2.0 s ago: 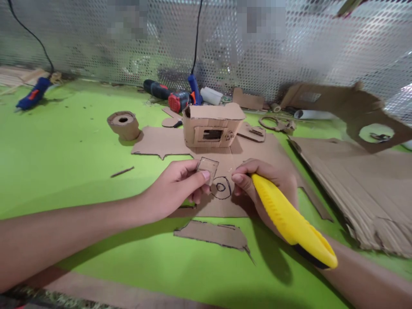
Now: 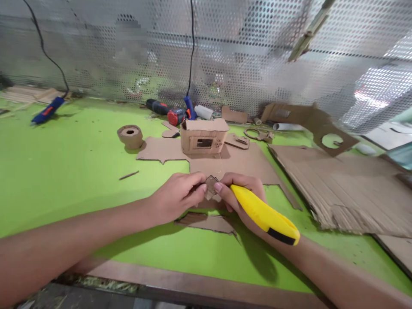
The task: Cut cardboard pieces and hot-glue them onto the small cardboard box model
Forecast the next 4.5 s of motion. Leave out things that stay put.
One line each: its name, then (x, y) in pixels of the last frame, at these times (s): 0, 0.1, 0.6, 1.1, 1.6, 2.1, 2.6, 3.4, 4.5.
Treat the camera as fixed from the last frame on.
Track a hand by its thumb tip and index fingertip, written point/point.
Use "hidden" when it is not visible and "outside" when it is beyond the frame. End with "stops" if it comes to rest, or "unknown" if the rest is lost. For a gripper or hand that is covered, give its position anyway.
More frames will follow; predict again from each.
yellow utility knife: (263, 215) (264, 214) (263, 208) (260, 211) (264, 210) (265, 208) (265, 210) (266, 212) (256, 221)
small cardboard square: (212, 188) (212, 188) (212, 186) (212, 189) (210, 191) (209, 190) (211, 191) (210, 191) (205, 201)
left hand: (207, 186)/(201, 197) (206, 186)/(202, 197) (212, 186)/(204, 196) (208, 184)/(207, 195) (214, 191)/(205, 199) (208, 190)/(211, 194) (213, 192)/(204, 199) (213, 195)/(201, 200) (206, 192)/(206, 195)
right hand: (209, 186)/(222, 201) (211, 185)/(223, 202) (209, 185)/(221, 198) (210, 185)/(223, 198) (210, 187)/(222, 200) (207, 188)/(223, 202) (209, 187)/(221, 201) (209, 186)/(223, 201) (203, 197)/(215, 205)

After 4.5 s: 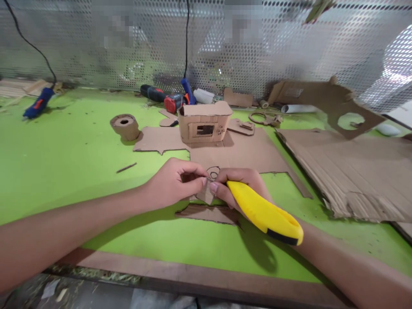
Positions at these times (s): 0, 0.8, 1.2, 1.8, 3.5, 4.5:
yellow utility knife: (263, 212) (272, 195) (262, 205) (273, 195) (288, 193) (258, 192)
small cardboard square: (207, 191) (212, 178) (207, 185) (213, 174) (206, 174) (214, 182)
wide cardboard strip: (209, 214) (209, 214) (209, 214) (209, 214) (209, 214) (215, 206)
left hand: (208, 182)/(208, 186) (207, 167)/(204, 172) (208, 172)/(206, 174) (206, 167)/(197, 170) (204, 185)/(209, 175) (208, 199)/(203, 202)
right hand: (204, 188)/(217, 196) (210, 173)/(225, 188) (205, 182)/(218, 194) (212, 168)/(226, 183) (233, 179)/(230, 193) (227, 189)/(225, 200)

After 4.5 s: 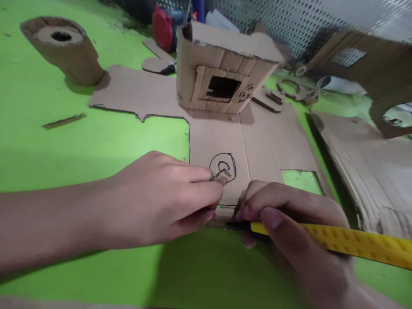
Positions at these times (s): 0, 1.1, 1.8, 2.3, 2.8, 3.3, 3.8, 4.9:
yellow utility knife: (335, 239) (346, 249) (351, 264) (342, 254) (364, 255) (388, 248) (388, 232) (364, 245)
wide cardboard strip: (220, 218) (222, 217) (223, 218) (224, 217) (226, 218) (230, 219) (230, 219) (221, 218)
left hand: (211, 204)/(202, 207) (217, 210)/(203, 207) (214, 207)/(204, 207) (219, 208)/(201, 208) (216, 208)/(201, 209) stops
right hand: (251, 202)/(248, 225) (253, 211)/(253, 240) (248, 219)/(251, 248) (253, 219)/(258, 245) (265, 223)/(264, 247) (271, 222)/(292, 248) (278, 207)/(291, 231) (252, 208)/(251, 234)

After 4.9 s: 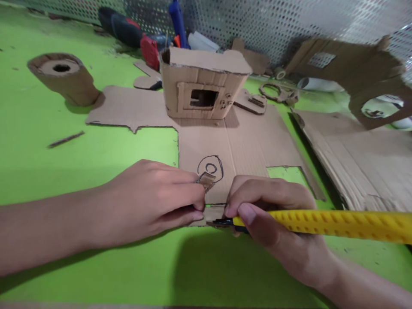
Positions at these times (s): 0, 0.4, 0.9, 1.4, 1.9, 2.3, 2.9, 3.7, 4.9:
yellow utility knife: (315, 222) (317, 232) (335, 234) (347, 225) (339, 233) (337, 227) (333, 212) (339, 218) (321, 230)
small cardboard square: (206, 181) (206, 182) (205, 182) (204, 181) (205, 181) (205, 180) (203, 181) (205, 190) (208, 196)
wide cardboard strip: (208, 215) (209, 216) (211, 216) (212, 216) (211, 216) (210, 216) (211, 217) (216, 218) (209, 219)
left hand: (201, 209)/(192, 211) (202, 209)/(191, 211) (201, 210)/(195, 211) (201, 208)/(195, 212) (202, 210)/(196, 211) (201, 211)/(197, 211) (200, 208)/(200, 209) (191, 217)/(210, 218) (184, 214)/(193, 226)
right hand: (230, 201)/(230, 225) (227, 207)/(228, 235) (244, 211)/(242, 232) (246, 206)/(256, 224) (236, 213)/(235, 231) (235, 202)/(234, 221) (250, 191)/(239, 207) (249, 192)/(239, 212) (225, 214)/(228, 222)

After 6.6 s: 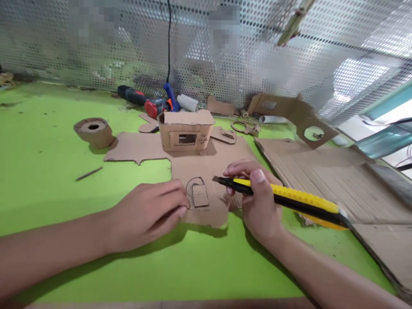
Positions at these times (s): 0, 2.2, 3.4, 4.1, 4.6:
yellow utility knife: hidden (241, 229) (248, 230) (254, 222) (258, 216)
wide cardboard strip: (201, 218) (179, 198) (177, 199) (181, 196) (176, 189)
left hand: (183, 204)/(185, 213) (183, 189)/(167, 197) (178, 196)/(168, 207) (179, 198)/(174, 204) (181, 182)/(177, 158)

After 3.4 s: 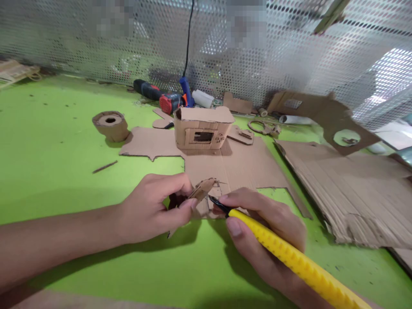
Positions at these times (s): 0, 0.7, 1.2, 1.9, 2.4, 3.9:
yellow utility knife: (283, 251) (292, 243) (298, 237) (271, 242) (267, 245) (260, 256)
wide cardboard strip: (193, 202) (197, 199) (191, 191) (199, 189) (199, 197) (199, 199)
left hand: (194, 199)/(184, 210) (195, 200)/(189, 207) (198, 184)/(193, 158) (207, 193)/(200, 188) (197, 182)/(192, 205) (197, 181)/(189, 202)

